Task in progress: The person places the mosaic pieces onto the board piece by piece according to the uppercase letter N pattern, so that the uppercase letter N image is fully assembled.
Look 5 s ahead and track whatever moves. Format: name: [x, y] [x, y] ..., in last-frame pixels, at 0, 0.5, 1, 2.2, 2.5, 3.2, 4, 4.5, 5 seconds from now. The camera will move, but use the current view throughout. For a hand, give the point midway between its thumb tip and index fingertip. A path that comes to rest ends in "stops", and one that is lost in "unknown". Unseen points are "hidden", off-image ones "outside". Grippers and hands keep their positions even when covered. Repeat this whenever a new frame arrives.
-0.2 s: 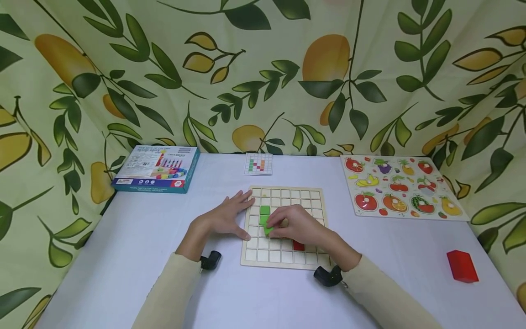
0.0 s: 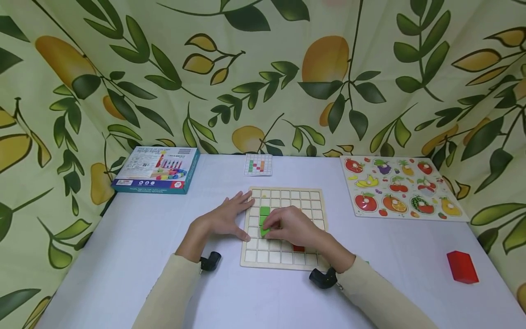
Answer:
right hand: [266, 237] [264, 239] [264, 239] [277, 233] [293, 229] [346, 240] [363, 266] stops

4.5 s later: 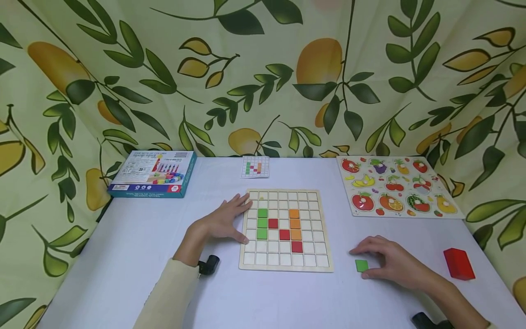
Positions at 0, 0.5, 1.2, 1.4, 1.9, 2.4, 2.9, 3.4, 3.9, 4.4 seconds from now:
green square mosaic tile: [362, 266] [362, 265] [365, 249] [362, 245] [346, 235] [317, 236] [284, 239] [265, 245] stops
right hand: [358, 267] [358, 268] [364, 254] [362, 250] [349, 243] [322, 243] [287, 246] [267, 253] stops

